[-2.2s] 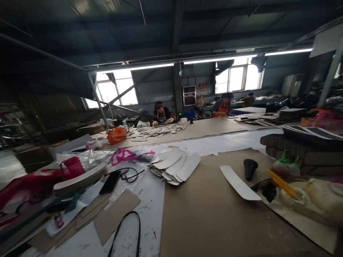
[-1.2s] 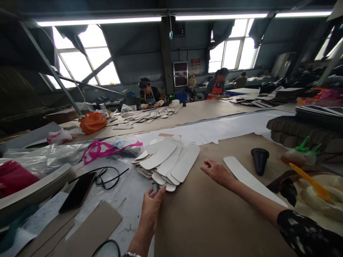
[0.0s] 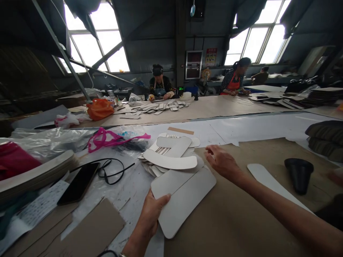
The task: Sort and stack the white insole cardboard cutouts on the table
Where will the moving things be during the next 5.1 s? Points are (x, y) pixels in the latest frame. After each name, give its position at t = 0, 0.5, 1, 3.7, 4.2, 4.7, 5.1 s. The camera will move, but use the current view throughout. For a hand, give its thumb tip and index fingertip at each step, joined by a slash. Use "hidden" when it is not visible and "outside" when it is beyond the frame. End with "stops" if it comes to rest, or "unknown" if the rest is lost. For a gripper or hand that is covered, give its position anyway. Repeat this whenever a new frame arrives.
stack of white cardboard cutouts: (183, 198) (181, 200) (177, 214) hidden hidden hidden (195, 221)
fanned bunch of white cardboard cutouts: (170, 146) (170, 146) (170, 146) (155, 147) (157, 143) (167, 119) (175, 176)
left hand: (171, 194)/(163, 184) (165, 192)/(159, 182) (163, 215)/(164, 201) unknown
right hand: (205, 155)/(204, 152) (184, 174)/(186, 164) (197, 208)/(186, 188) (153, 165)/(151, 152) (151, 152)/(151, 150) (167, 117)/(173, 117) (195, 157)/(194, 159)

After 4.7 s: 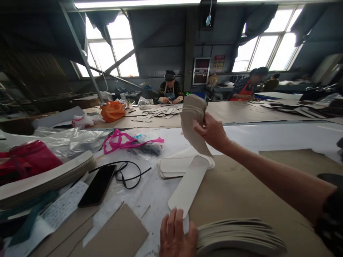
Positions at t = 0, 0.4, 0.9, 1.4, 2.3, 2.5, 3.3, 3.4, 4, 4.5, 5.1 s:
stack of white cardboard cutouts: hidden (225, 236) (220, 246) (225, 253) (204, 226) (218, 232) (239, 217) (235, 215) (234, 212) stops
fanned bunch of white cardboard cutouts: (194, 125) (208, 187) (215, 221) outside hidden hidden hidden hidden hidden hidden hidden
single white cardboard cutout: (189, 186) (189, 186) (189, 186) (189, 186) (189, 186) (189, 186) (189, 186) (189, 186) (183, 192) (180, 170) hidden
right hand: (193, 122)/(198, 123) (223, 166)/(222, 168) (235, 199)/(238, 200) outside (245, 246)/(229, 210) outside/(241, 208) (273, 193)/(252, 182) (265, 189)/(255, 192) (204, 172)/(213, 177) (203, 162)/(208, 164) (191, 151)/(194, 148)

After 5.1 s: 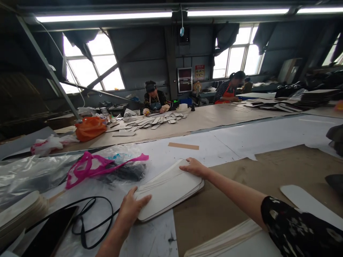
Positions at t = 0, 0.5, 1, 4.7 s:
stack of white cardboard cutouts: (236, 245) (236, 245) (236, 245) outside
small stack of white cardboard cutouts: (169, 191) (173, 193) (168, 203) hidden
left hand: (148, 193)/(136, 187) (150, 207)/(137, 194) (154, 224)/(145, 214) outside
right hand: (180, 167)/(184, 162) (194, 174)/(192, 170) (198, 209)/(187, 183) outside/(251, 256)

